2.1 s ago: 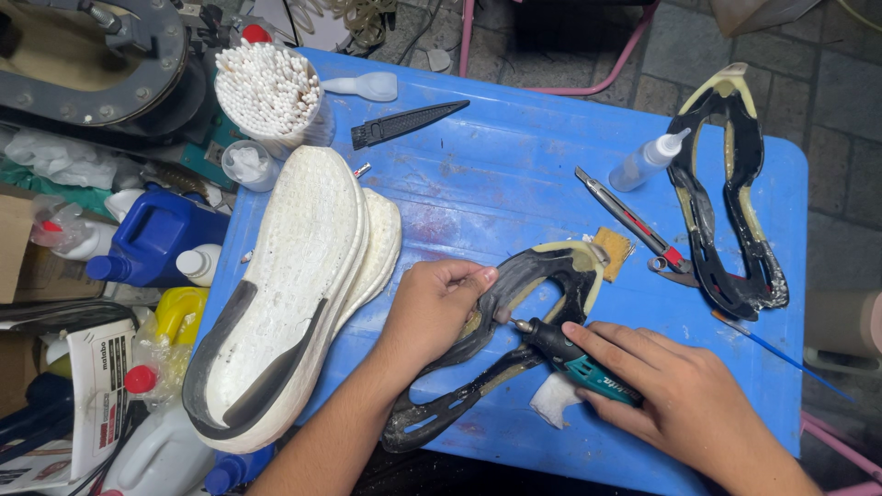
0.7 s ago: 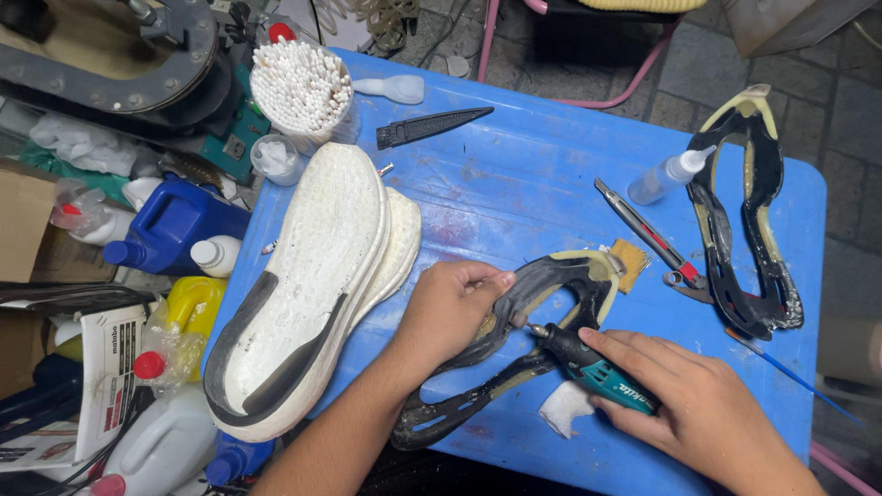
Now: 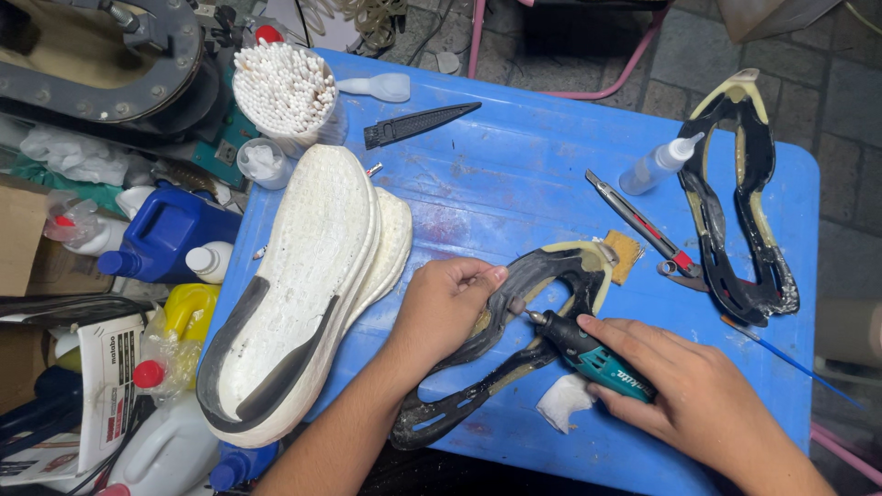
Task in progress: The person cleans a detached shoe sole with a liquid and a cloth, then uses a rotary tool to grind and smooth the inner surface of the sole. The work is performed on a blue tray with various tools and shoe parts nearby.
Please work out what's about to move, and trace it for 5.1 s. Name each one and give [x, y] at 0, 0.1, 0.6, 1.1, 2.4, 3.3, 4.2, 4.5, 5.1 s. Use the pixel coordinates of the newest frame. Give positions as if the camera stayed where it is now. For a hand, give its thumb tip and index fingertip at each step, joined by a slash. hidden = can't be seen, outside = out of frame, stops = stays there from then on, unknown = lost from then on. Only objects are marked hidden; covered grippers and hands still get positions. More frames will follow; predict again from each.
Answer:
teal and black Makita rotary tool: [594, 358] [594, 358] [590, 359] [585, 369] [589, 365] [587, 363] [617, 331] [614, 332] [591, 350]
right hand: [599, 396]/[588, 320] [597, 393]/[585, 315] [590, 394]/[584, 317] [591, 402]/[575, 327] [595, 397]/[573, 320] [590, 396]/[571, 321] [610, 369]/[615, 292] [601, 369]/[609, 288] [588, 384]/[587, 305]

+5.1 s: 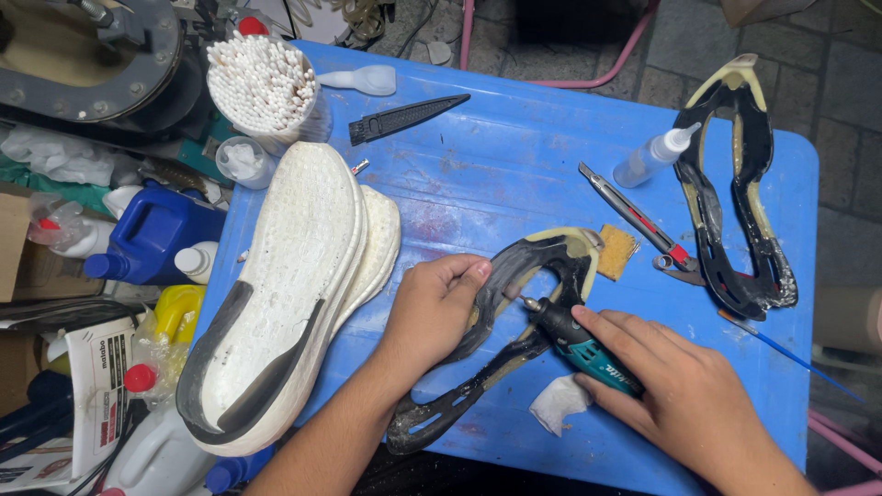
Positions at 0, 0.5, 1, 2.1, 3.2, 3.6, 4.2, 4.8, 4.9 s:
black and tan cut-out shoe sole: [496, 335] [498, 318] stops
teal and black Makita rotary tool: [586, 351] [607, 347] [589, 351] [585, 352] stops
right hand: [583, 385]/[581, 305] [607, 382]/[592, 304] [593, 384]/[572, 314] [590, 385]/[567, 315] [588, 385]/[561, 314] [588, 382]/[565, 310] [585, 387]/[561, 315] stops

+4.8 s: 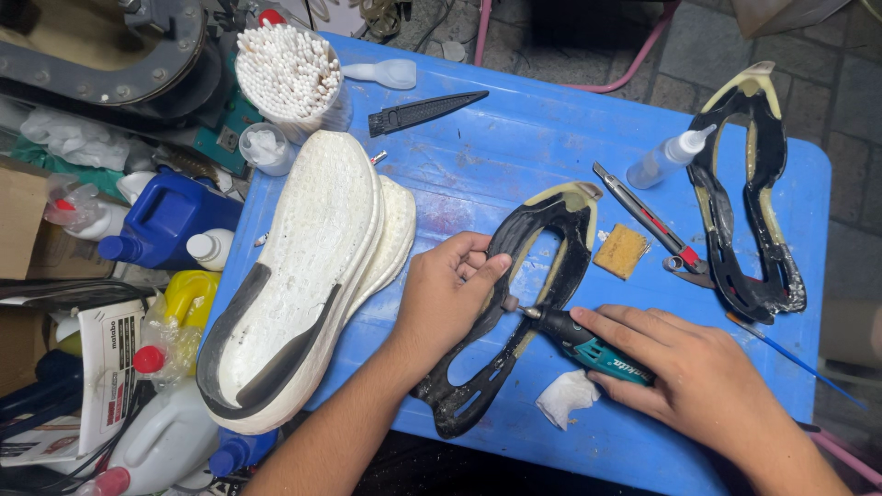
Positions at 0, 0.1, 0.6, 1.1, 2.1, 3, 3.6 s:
teal and black Makita rotary tool: [593, 349] [594, 347] [600, 344] [587, 354] [589, 348] [655, 360] [654, 369]
left hand: [507, 260]/[507, 254] [506, 258]/[506, 253] [505, 257]/[502, 251] [503, 257]/[500, 255] [500, 254]/[496, 257] [497, 263]/[488, 247] [487, 261]/[502, 246]
right hand: [592, 382]/[573, 310] [593, 382]/[576, 308] [601, 378]/[587, 309] [599, 385]/[569, 314] [598, 381]/[573, 309] [648, 403]/[656, 316] [648, 412]/[652, 324]

